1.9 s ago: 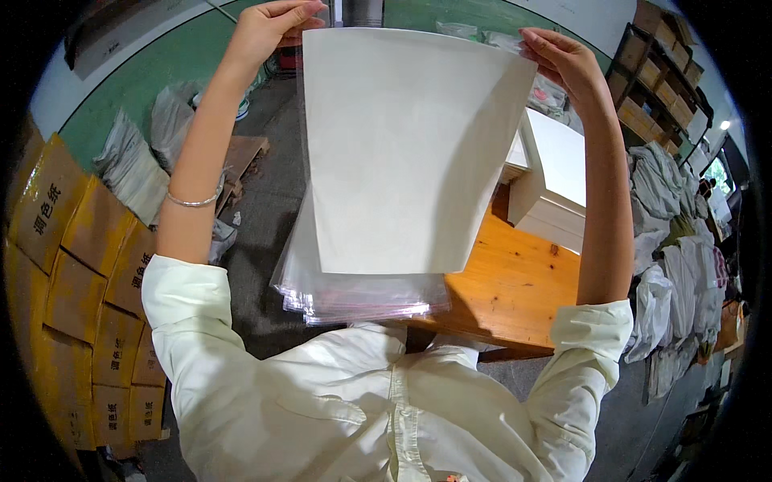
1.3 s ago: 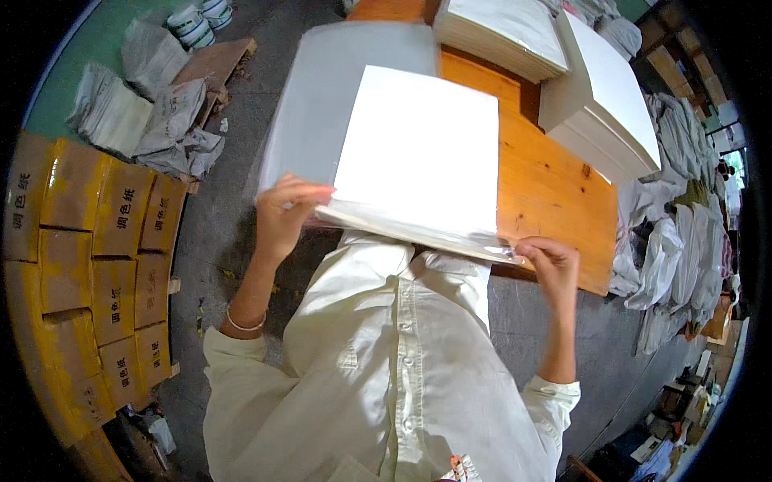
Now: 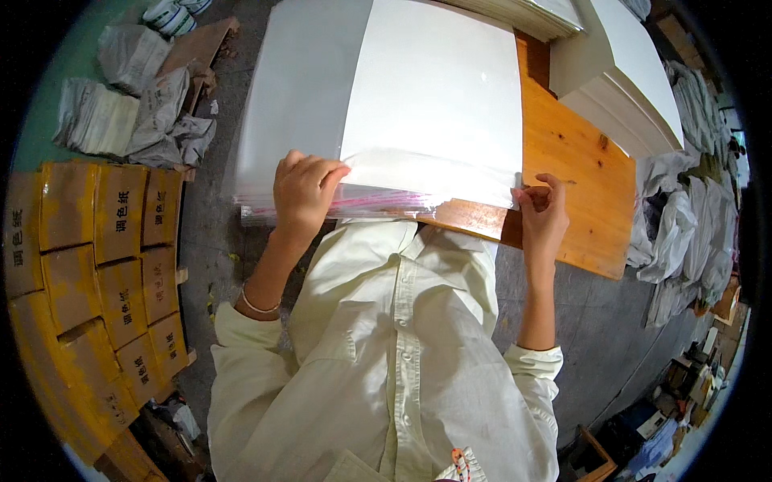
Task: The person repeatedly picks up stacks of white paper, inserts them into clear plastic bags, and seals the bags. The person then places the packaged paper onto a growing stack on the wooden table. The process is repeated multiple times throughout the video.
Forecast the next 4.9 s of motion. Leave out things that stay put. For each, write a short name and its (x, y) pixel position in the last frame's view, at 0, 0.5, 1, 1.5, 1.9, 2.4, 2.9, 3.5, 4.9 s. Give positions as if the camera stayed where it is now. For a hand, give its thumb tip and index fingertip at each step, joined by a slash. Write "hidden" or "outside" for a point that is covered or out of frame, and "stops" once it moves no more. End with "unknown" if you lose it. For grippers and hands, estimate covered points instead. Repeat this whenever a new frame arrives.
white paper pack in clear plastic bag: (434, 96) (437, 97) (445, 98) (448, 97) (449, 98) (443, 89) (459, 142) outside outside
left hand: (343, 169)/(336, 163) (338, 169)/(342, 148) (342, 170)/(348, 161) (467, 228)/(474, 169) (388, 175)/(356, 127) (367, 134)/(361, 99) (375, 209)/(380, 160) (351, 138)/(329, 108) (353, 144)/(332, 112)
right hand: (521, 191)/(538, 178) (520, 191)/(535, 176) (517, 197)/(515, 189) (481, 196)/(503, 162) (485, 192)/(514, 165) (486, 208)/(483, 201) (501, 233)/(486, 225) (583, 9)/(574, 9) (544, 7)/(530, 22)

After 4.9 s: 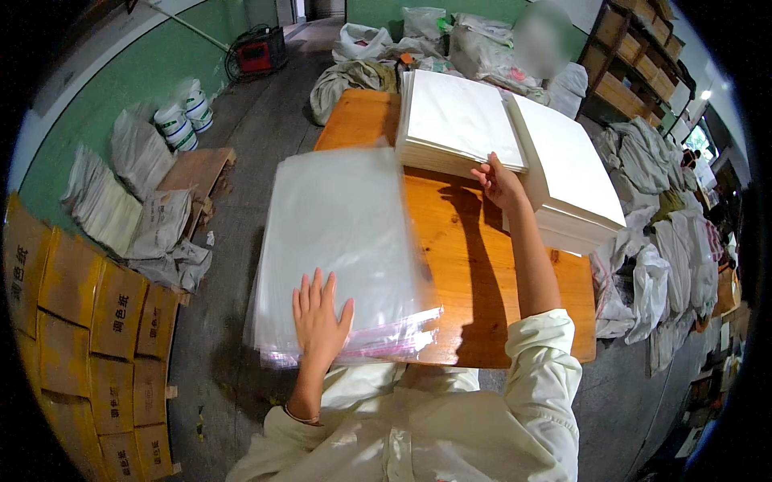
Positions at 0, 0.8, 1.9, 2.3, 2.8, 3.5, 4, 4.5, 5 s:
left hand: (350, 303)/(331, 276) (175, 428)/(200, 381) outside outside (311, 366)/(329, 357) (341, 348)/(348, 341) (407, 323)/(420, 324) (495, 189)/(483, 202) (514, 184)/(512, 200)
right hand: (493, 153)/(483, 170) (427, 255)/(434, 229) (525, 300)/(529, 262) (601, 232)/(611, 207) (558, 216)/(569, 165) (556, 209)/(564, 170) (639, 221)/(627, 219) (611, 239)/(589, 241) (610, 224)/(584, 236)

